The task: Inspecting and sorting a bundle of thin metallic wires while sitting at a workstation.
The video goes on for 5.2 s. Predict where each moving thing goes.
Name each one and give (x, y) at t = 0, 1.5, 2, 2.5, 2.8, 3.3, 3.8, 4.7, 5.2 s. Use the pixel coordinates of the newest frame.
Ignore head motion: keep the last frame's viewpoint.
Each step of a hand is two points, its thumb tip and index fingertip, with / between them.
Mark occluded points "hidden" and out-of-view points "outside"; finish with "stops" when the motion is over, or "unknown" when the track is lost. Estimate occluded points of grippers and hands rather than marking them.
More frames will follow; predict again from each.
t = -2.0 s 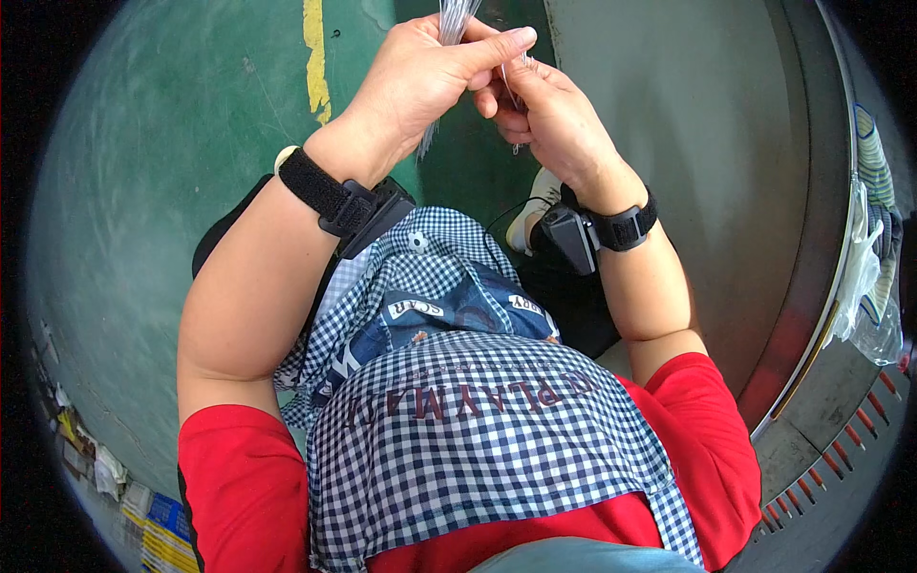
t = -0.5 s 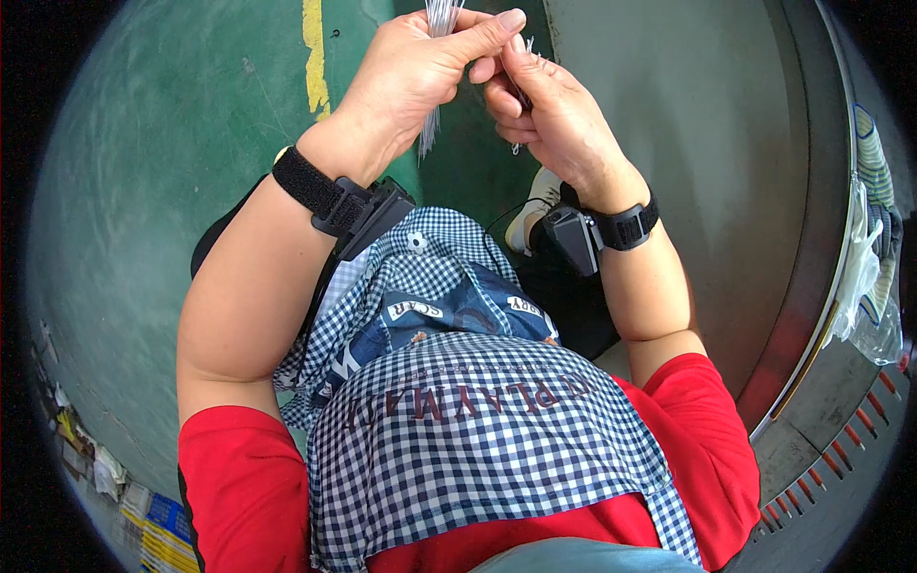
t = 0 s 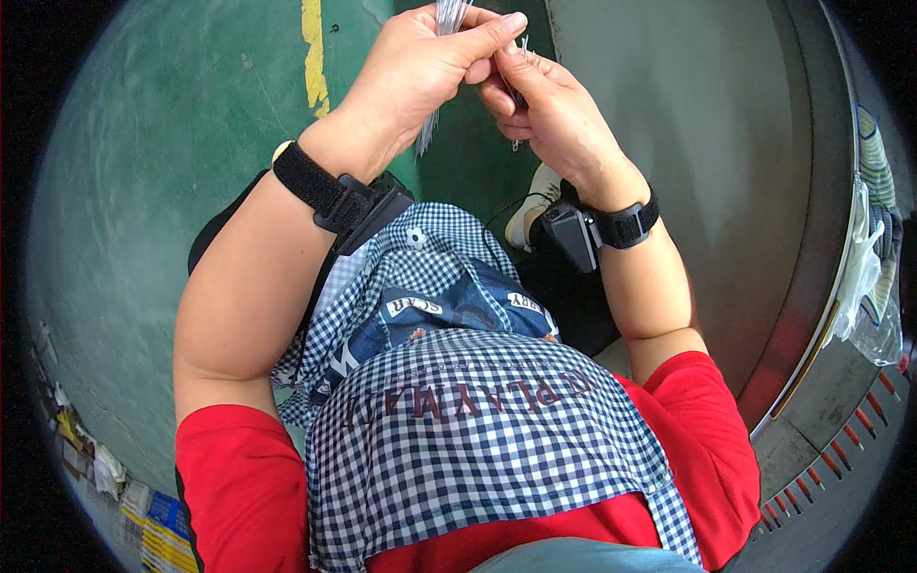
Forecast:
large bundle of thin silver wires: (440, 60) (446, 57) (446, 57) (451, 57) (458, 57) stops
small bunch of short twisted wires: (519, 95) (524, 109) (524, 98) (544, 81) stops
left hand: (518, 21)/(518, 41) (533, 43)/(530, 55) (517, 28)/(517, 41) (489, 20)/(502, 45) (497, 26)/(506, 51) (504, 40)/(501, 59) (505, 41)/(504, 60) (508, 44)/(504, 70) (505, 44)/(498, 70)
right hand: (511, 45)/(477, 83) (481, 76)/(507, 111) (494, 59)/(476, 95) (522, 33)/(500, 61) (525, 30)/(510, 52) (524, 32)/(513, 54) (525, 32)/(516, 48) (510, 41)/(499, 50) (519, 39)/(503, 53)

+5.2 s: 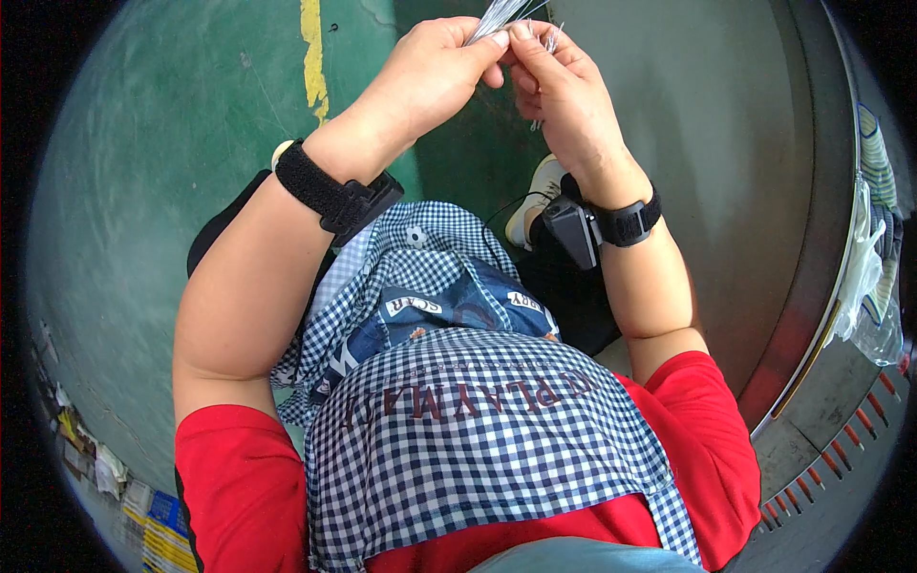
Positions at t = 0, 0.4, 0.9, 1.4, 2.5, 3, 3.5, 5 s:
small bunch of short twisted wires: (545, 74) (553, 73) (557, 70) (557, 70) (558, 69) (570, 69) stops
few long loose wire strands: hidden hidden (535, 14) (531, 17) (532, 19) (530, 25) (531, 30) (531, 36)
left hand: (505, 42)/(498, 68) (512, 41)/(505, 67) (508, 35)/(519, 52) (509, 36)/(515, 54) (516, 37)/(524, 56) unknown
right hand: (519, 36)/(503, 51) (531, 27)/(516, 45) (533, 26)/(516, 46) (532, 30)/(517, 42) (537, 27)/(527, 37) (561, 20)/(544, 26) (573, 19)/(553, 29) (568, 21)/(549, 34)

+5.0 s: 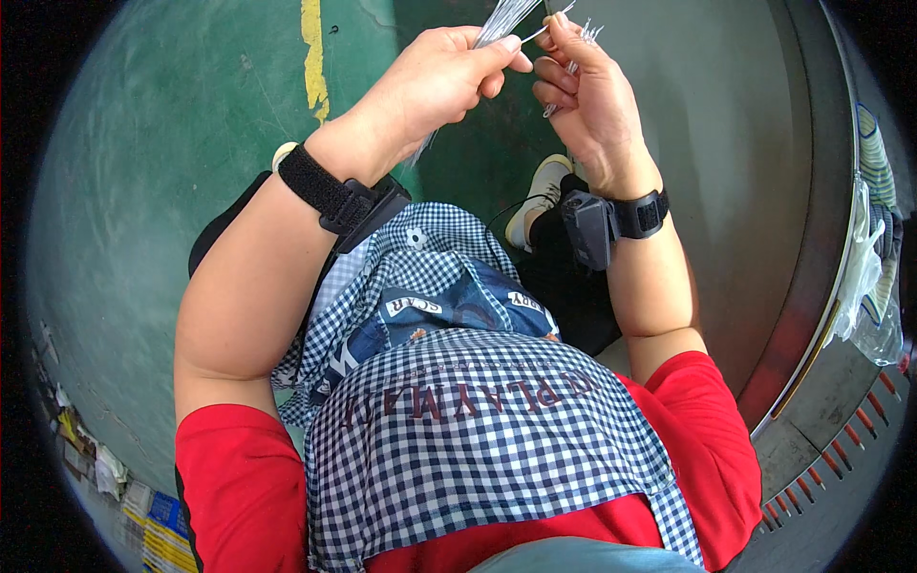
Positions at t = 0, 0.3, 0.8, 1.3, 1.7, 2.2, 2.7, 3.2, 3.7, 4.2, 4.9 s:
small bunch of short twisted wires: (570, 69) (570, 69) (570, 70) (565, 72) (589, 67) (631, 65) (666, 70) (630, 58) (647, 59) (661, 58) (660, 63)
few long loose wire strands: (530, 37) (530, 37) (531, 38) (534, 43) (550, 43) (567, 38) (587, 33) (586, 43) (590, 34) (607, 31) (604, 32)
right hand: (567, 23)/(548, 35) (568, 24)/(547, 35) (570, 23)/(546, 37) (557, 23)/(538, 42) (598, 37)/(590, 43) (647, 21)/(624, 19) (688, 34)/(663, 27) (633, 18)/(616, 22) (652, 6)/(629, 2) (674, 9)/(655, 10) (669, 12)/(645, 5)

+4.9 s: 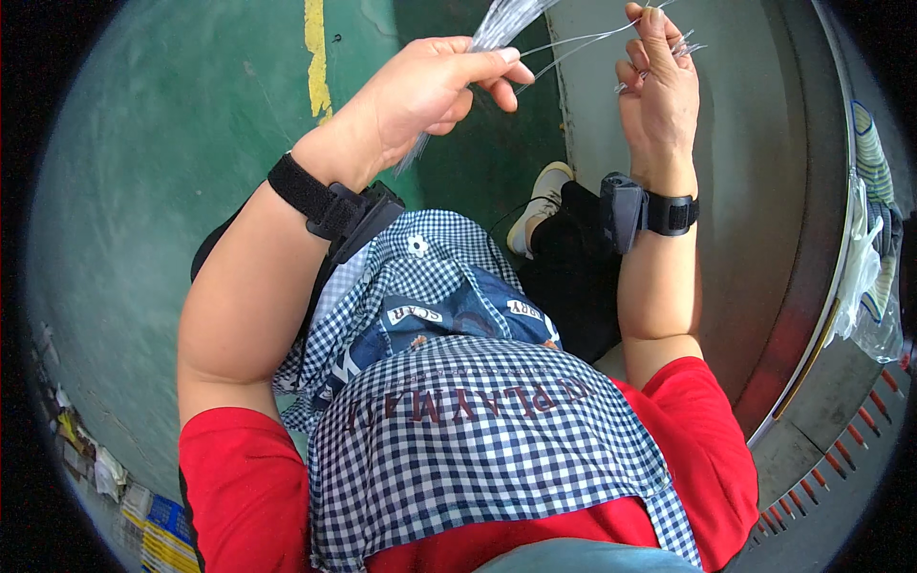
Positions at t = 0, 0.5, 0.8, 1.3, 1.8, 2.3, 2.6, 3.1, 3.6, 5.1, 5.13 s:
large bundle of thin silver wires: (463, 72) (485, 77) (442, 87) (435, 114) (424, 107) (337, 67) (362, 65) (364, 64) (387, 54) (431, 66) (430, 66)
small bunch of short twisted wires: (655, 67) hidden hidden hidden hidden hidden hidden (451, 28) (502, 4) hidden hidden
few long loose wire strands: (599, 37) (581, 46) (536, 45) (524, 53) (509, 57) (495, 50) (438, 54) (414, 67) (437, 54) (470, 50) (469, 50)
left hand: (511, 58)/(522, 79) (521, 80)/(539, 106) (483, 73)/(505, 98) (479, 98)/(498, 113) (482, 82)/(502, 92) (362, 16)/(392, 40) (388, 22)/(412, 47) (387, 22)/(408, 38) (409, 18)/(425, 44) (449, 30)/(452, 69) (448, 30)/(452, 68)
right hand: (662, 16)/(639, 9) (624, 23)/(611, 16) (568, 19)/(558, 11) (558, 28)/(545, 27) (534, 38)/(521, 36) (508, 22)/(497, 21) (446, 32)/(439, 36) (423, 33)/(421, 34) outside/(471, 0) (501, 7)/(491, 11) (499, 9)/(491, 12)

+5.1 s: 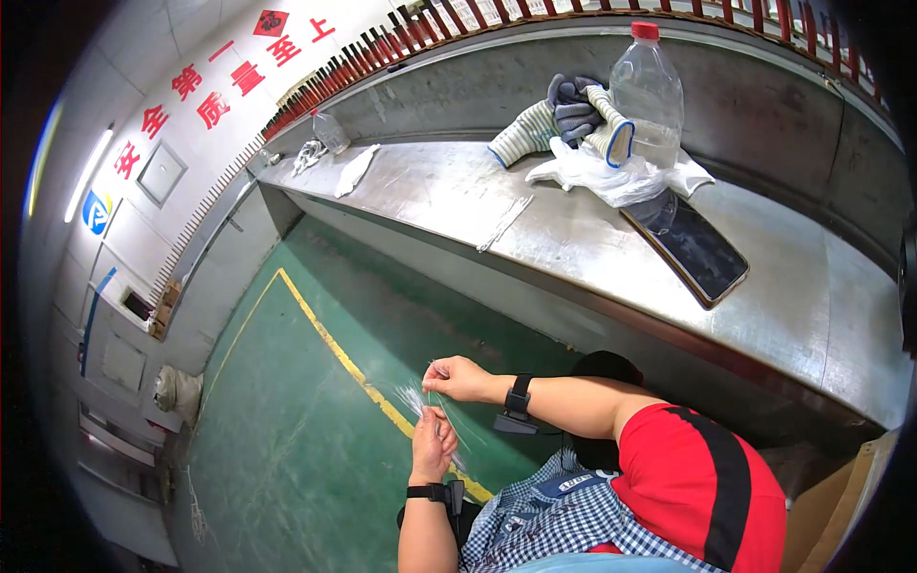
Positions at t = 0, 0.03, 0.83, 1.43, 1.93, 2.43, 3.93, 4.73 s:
large bundle of thin silver wires: (433, 424) (432, 424) (435, 426) (435, 431) (436, 430) (420, 429) (415, 431) (412, 432)
small bunch of short twisted wires: hidden hidden hidden hidden (436, 380) (436, 393) (436, 403) (439, 401)
few long loose wire strands: (438, 405) (438, 406) hidden hidden hidden (456, 426) stops
left hand: (422, 408)/(441, 417) (422, 408)/(441, 417) (432, 409)/(447, 411) (432, 410)/(446, 413) (429, 409)/(444, 411) (407, 410)/(423, 411) (417, 408)/(425, 405) (414, 410)/(419, 410)
right hand: (426, 383)/(428, 385) (426, 385)/(428, 386) (426, 392)/(428, 386) (425, 393)/(427, 388) (424, 390)/(427, 385) (425, 410)/(432, 410) (430, 418)/(436, 418) (429, 418)/(436, 420)

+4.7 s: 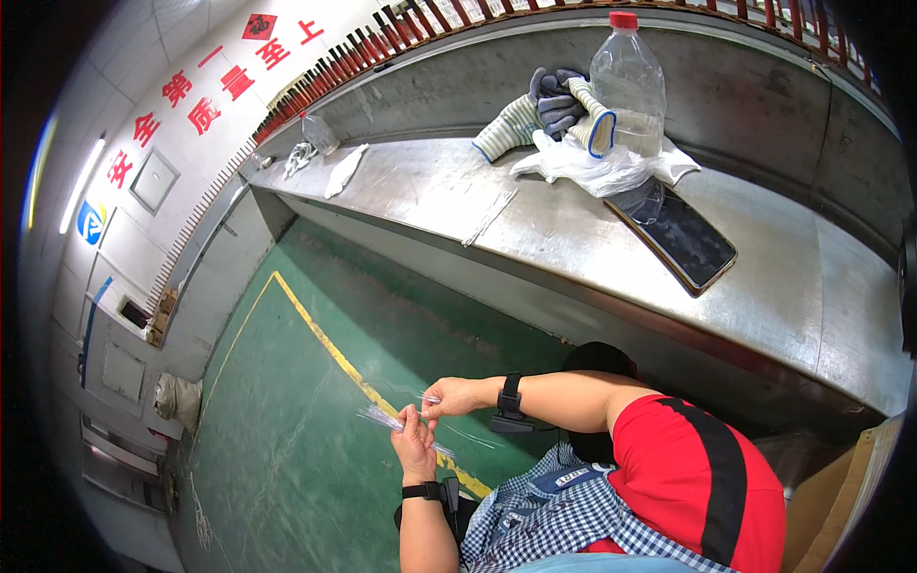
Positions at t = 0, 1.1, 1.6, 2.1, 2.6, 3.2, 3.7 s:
large bundle of thin silver wires: (408, 431) (406, 432) (408, 430) (407, 434) (408, 427) (407, 430) (387, 438)
few long loose wire strands: (446, 427) (428, 418) (423, 410) (422, 413) (447, 415) (421, 407) (416, 410)
left hand: (409, 409)/(414, 409) (410, 408)/(412, 410) (412, 408)/(414, 410) (410, 410)/(411, 410) (414, 406)/(417, 397) (415, 410)/(419, 407) (382, 418)/(389, 417)

